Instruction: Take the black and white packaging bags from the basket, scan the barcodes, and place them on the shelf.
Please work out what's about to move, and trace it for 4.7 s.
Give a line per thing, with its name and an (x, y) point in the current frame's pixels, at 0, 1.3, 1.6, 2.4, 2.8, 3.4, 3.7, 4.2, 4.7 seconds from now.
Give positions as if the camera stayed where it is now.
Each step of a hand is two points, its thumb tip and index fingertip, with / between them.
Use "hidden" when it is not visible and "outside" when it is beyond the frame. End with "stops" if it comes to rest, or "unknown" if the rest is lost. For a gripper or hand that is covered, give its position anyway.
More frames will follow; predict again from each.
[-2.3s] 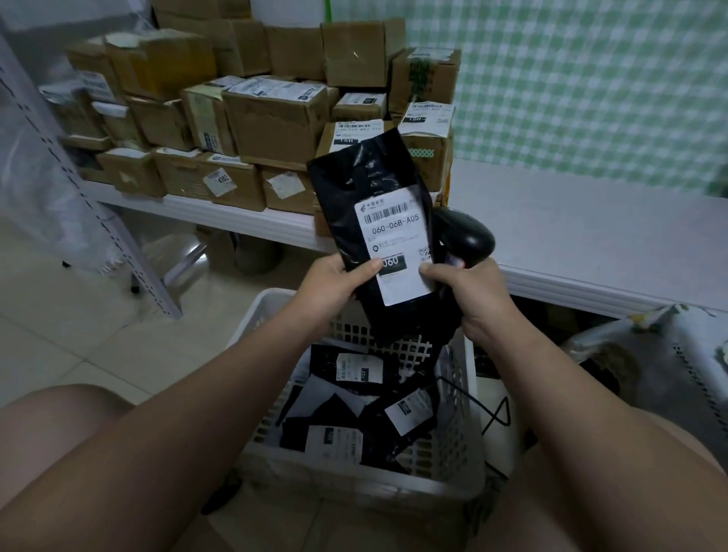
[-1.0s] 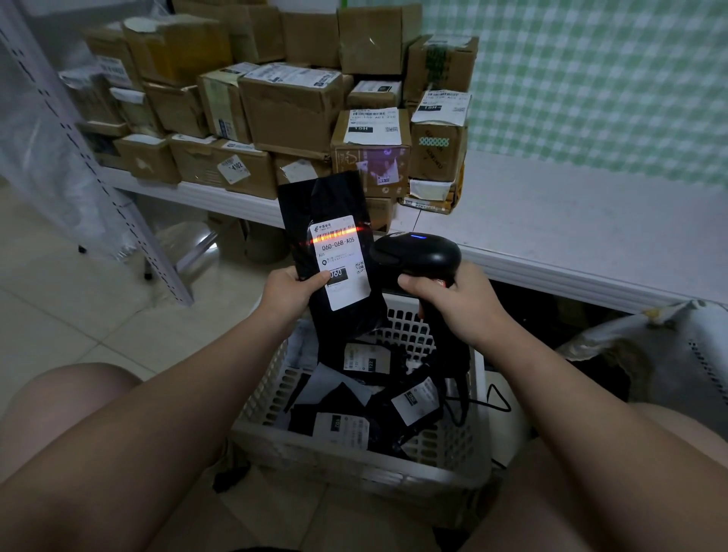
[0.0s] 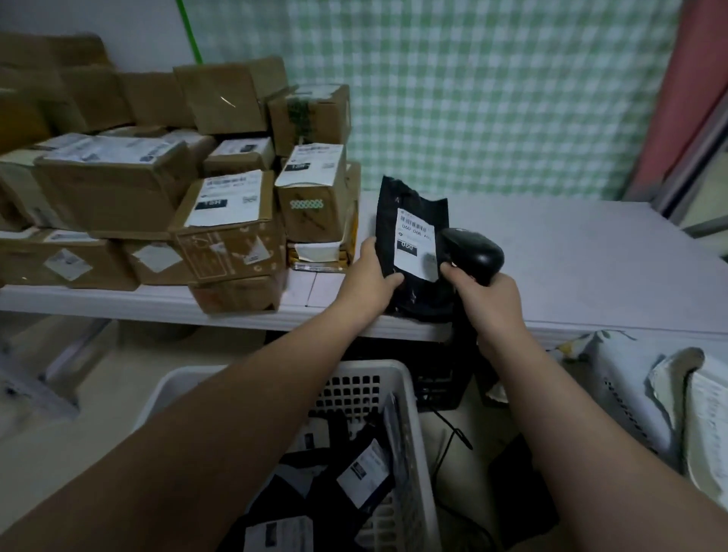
black handheld barcode scanner: (473, 257) (298, 437) (310, 453) (282, 311) (332, 322) (335, 342) (337, 342) (480, 261) (480, 251)
black mailer bag labelled 060: (413, 248) (395, 253) stops
black mailer bag labelled 102: (276, 533) (276, 533) (285, 550) (241, 382) (236, 319) (239, 318) (245, 314) (404, 230) (438, 249)
left hand: (402, 272)/(379, 237) (273, 525)/(273, 493) (264, 534)/(265, 506) (218, 407)/(215, 411) (214, 363)/(216, 350) (217, 362)/(220, 353) (223, 363)/(229, 353) (387, 245)/(388, 244) (405, 270)/(403, 255)
right hand: (441, 261)/(447, 271) (299, 462)/(313, 465) (305, 474)/(319, 473) (274, 341)/(293, 348) (301, 345)/(316, 368) (301, 370)/(308, 377) (304, 369)/(309, 371) (445, 274)/(441, 273) (460, 261)/(465, 268)

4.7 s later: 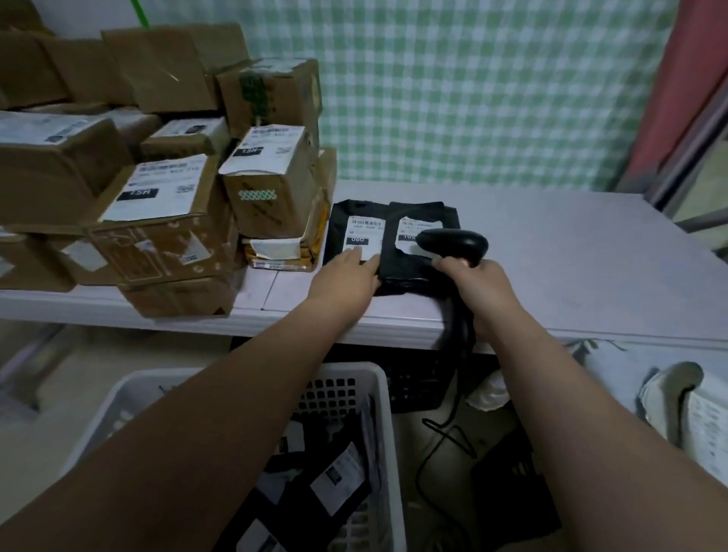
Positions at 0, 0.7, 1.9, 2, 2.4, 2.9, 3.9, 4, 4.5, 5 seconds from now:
black handheld barcode scanner: (456, 248) (271, 382) (287, 426) (286, 417) (268, 374) (356, 268) (354, 296) (357, 298) (353, 299) (440, 238)
black mailer bag labelled 102: (416, 244) (430, 233) stops
black mailer bag labelled 102: (257, 530) (257, 530) (251, 533) (236, 521) (182, 477) (260, 360) (255, 272) (256, 273) (255, 273) (376, 216)
left hand: (376, 269)/(375, 251) (223, 456)/(238, 444) (233, 501)/(234, 483) (219, 485)/(220, 466) (172, 415)/(166, 412) (181, 348)/(170, 338) (217, 315)/(223, 304) (220, 314)/(227, 304) (220, 315)/(228, 303) (362, 266)/(352, 237)
right hand: (434, 259)/(439, 268) (259, 417)/(271, 420) (280, 448)/(292, 449) (277, 441)/(291, 442) (255, 412)/(259, 403) (336, 305)/(342, 283) (306, 319)/(318, 326) (310, 320)/(320, 324) (311, 319)/(314, 318) (402, 250)/(402, 243)

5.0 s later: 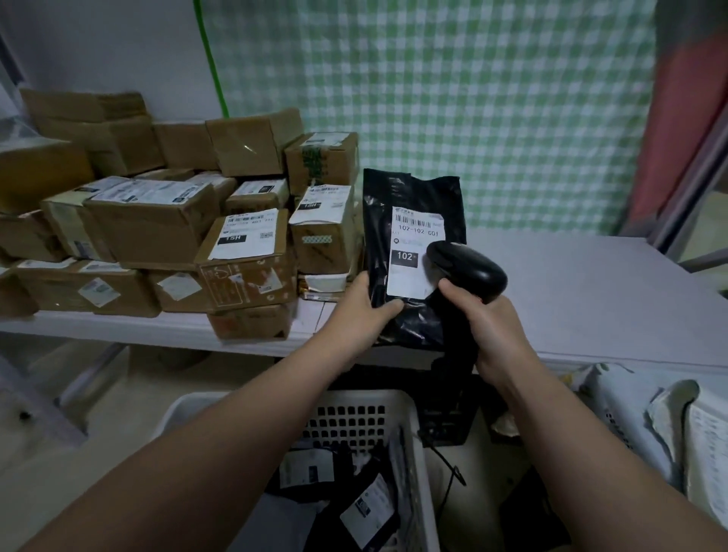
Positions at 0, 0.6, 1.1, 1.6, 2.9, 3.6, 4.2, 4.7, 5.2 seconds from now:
black handheld barcode scanner: (468, 273) (476, 255) (466, 257) (370, 342) (300, 466) (295, 369) (333, 329) (355, 310) (318, 352)
black mailer bag labelled 102: (415, 256) (411, 260) (409, 249) (400, 250) stops
small grey-white mailer bag: (279, 525) (279, 525) (279, 525) (279, 525) outside (246, 428) (292, 403) (282, 353) (265, 359)
left hand: (403, 295)/(394, 273) (418, 271)/(397, 240) (388, 264)/(394, 257) (322, 411)/(317, 411) (240, 535)/(235, 544) (233, 416)/(236, 412) (268, 366)/(264, 371) (222, 350)/(222, 342) (212, 353)/(210, 350)
right hand: (438, 283)/(437, 278) (452, 259)/(451, 265) (443, 262)/(445, 270) (352, 367)/(362, 375) (295, 485)/(307, 492) (283, 399)/(288, 395) (316, 376)/(315, 358) (325, 331)/(334, 332) (299, 379)/(315, 380)

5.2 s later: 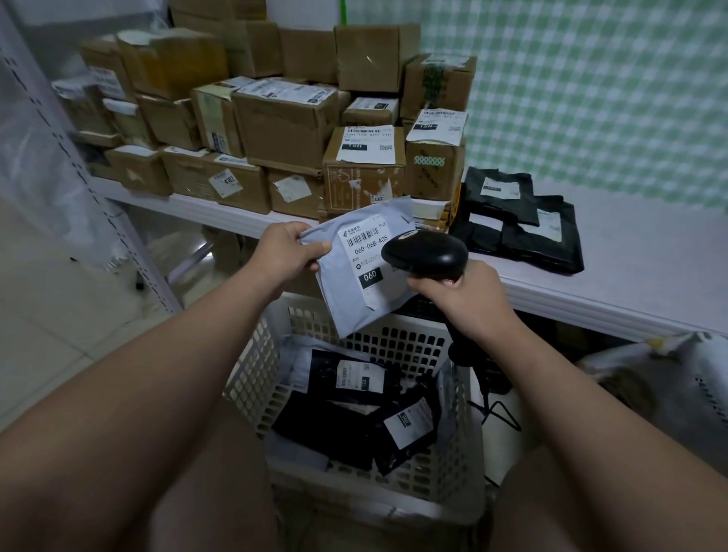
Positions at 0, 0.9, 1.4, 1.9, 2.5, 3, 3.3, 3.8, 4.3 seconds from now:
black handheld barcode scanner: (429, 257) (431, 259) (484, 246) (607, 216) (621, 202) (484, 288) (426, 327) (399, 352) (402, 354)
small grey-white mailer bag: (363, 264) (358, 267) (417, 267) (531, 229) (552, 197) (560, 207) stops
left hand: (326, 246)/(327, 243) (327, 245)/(321, 238) (377, 229)/(380, 220) (505, 253)/(503, 242) (531, 190)/(515, 179) (423, 315)/(424, 310) (352, 362)/(348, 362) (344, 359)/(353, 344) (346, 360)/(351, 353)
right hand: (409, 276)/(420, 282) (409, 276)/(413, 278) (459, 268)/(460, 256) (574, 225)/(582, 232) (587, 208)/(594, 218) (465, 306)/(471, 313) (417, 346)/(423, 349) (396, 365)/(402, 371) (397, 368)/(404, 371)

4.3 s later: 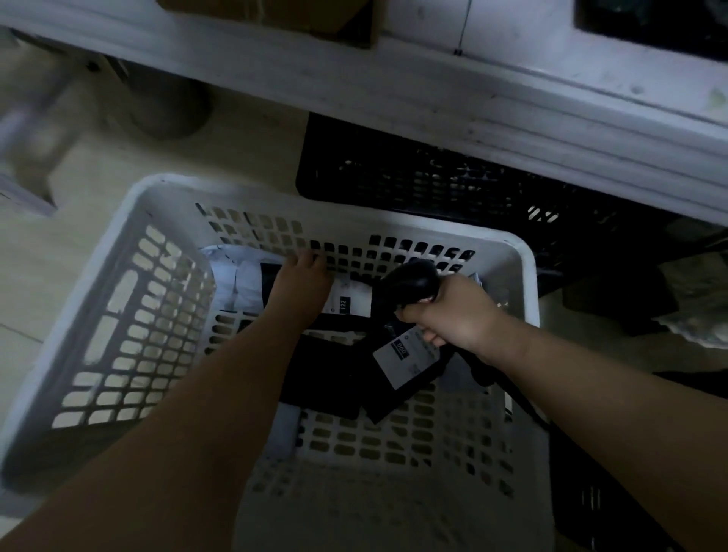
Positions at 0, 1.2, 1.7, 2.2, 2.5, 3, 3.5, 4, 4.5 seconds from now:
black handheld barcode scanner: (407, 287) (440, 260) hidden hidden hidden hidden hidden hidden hidden
large grey-white mailer bag: (242, 280) (326, 286) (369, 459) (532, 316) (516, 341) (554, 517) hidden hidden hidden
left hand: (314, 282)/(321, 268) (306, 268)/(297, 253) unknown
right hand: (400, 313)/(409, 314) (424, 302)/(447, 309) unknown

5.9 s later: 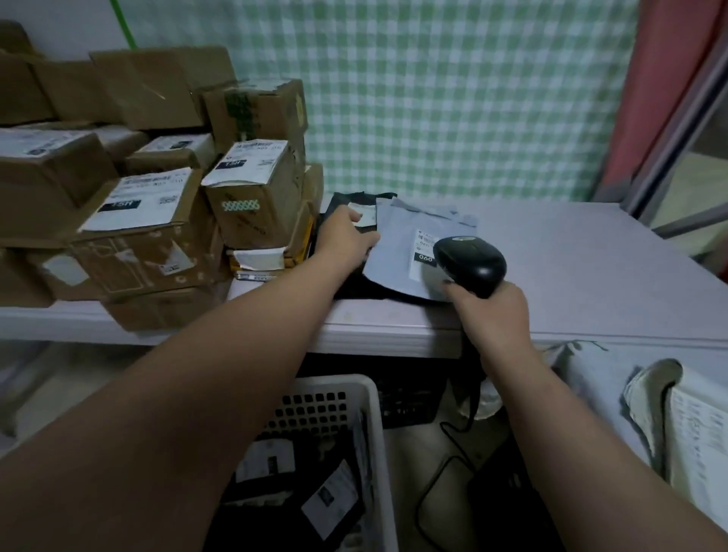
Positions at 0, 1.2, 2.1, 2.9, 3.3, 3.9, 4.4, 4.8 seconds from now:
black handheld barcode scanner: (471, 266) (258, 439) (254, 418) (298, 322) (319, 309) (253, 355) (257, 353) (250, 363)
black mailer bag labelled 122: (267, 461) (247, 465) (191, 446) (235, 370) (229, 327) (204, 318) (204, 319) (208, 313)
left hand: (379, 235)/(361, 221) (212, 479)/(195, 472) (182, 418)/(179, 418) (133, 350)/(118, 329) (179, 392)/(185, 375) (170, 376)/(168, 363) (170, 375)/(167, 358) (174, 371)/(174, 352)
right hand: (443, 279)/(455, 299) (262, 460)/(273, 460) (248, 455)/(259, 451) (264, 386)/(264, 368) (276, 324)/(283, 335) (211, 385)/(240, 403) (213, 385)/(254, 396) (212, 393)/(232, 412)

